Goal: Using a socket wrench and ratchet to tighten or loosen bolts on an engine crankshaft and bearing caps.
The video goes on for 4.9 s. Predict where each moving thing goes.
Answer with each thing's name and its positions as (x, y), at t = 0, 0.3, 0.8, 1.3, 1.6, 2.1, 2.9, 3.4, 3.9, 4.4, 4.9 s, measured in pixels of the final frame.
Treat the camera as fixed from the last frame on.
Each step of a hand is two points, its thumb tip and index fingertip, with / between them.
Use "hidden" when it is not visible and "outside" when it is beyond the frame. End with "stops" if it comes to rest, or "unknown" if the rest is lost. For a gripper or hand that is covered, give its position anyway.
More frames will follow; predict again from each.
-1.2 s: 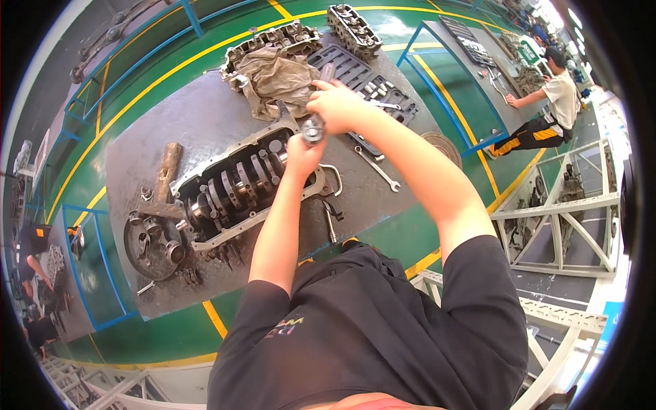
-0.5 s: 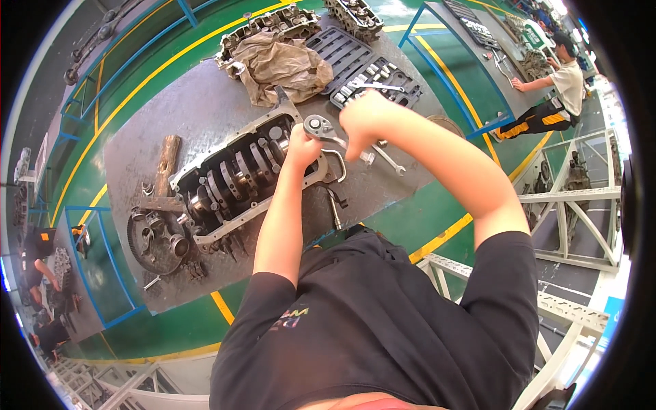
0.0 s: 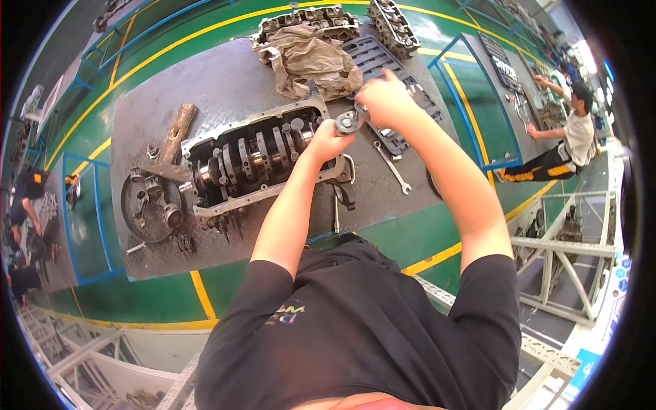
chrome ratchet wrench with socket: (359, 113) (371, 155) (384, 133) (375, 105) (373, 129) (367, 107) (374, 105) (359, 105) (375, 128) (372, 112) (365, 95)
left hand: (352, 137)/(352, 134) (362, 135)/(358, 135) (368, 130)/(362, 133) (368, 129)/(361, 132) (362, 133)/(353, 136) (358, 116)/(350, 117) (366, 136)/(364, 131) (361, 131)/(354, 132) (360, 134)/(354, 134) (362, 119)/(359, 120) (365, 115)/(358, 120)
right hand: (371, 120)/(366, 109) (378, 163)/(386, 156) (390, 146)/(393, 133) (374, 111)/(370, 92) (380, 145)/(388, 129) (373, 115)/(378, 109) (374, 102)/(371, 87) (368, 104)/(365, 97) (372, 139)/(393, 133) (376, 119)/(375, 107) (362, 100)/(368, 88)

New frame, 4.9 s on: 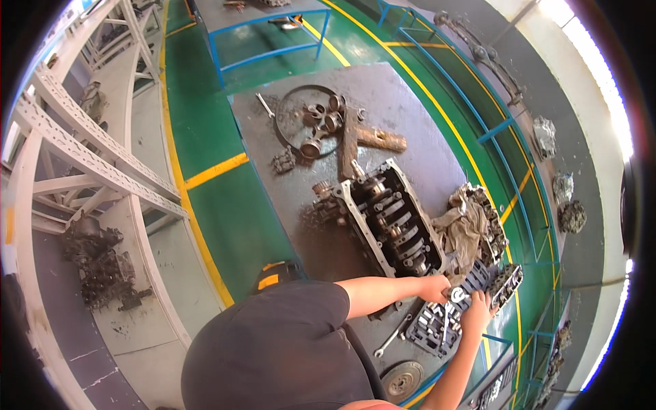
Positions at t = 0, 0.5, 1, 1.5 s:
chrome ratchet wrench with socket: (463, 297) (458, 297) (448, 308) (449, 313)
right hand: (462, 297)/(472, 298) (453, 303)/(463, 306) (437, 319)/(448, 322) (446, 318)/(453, 319)

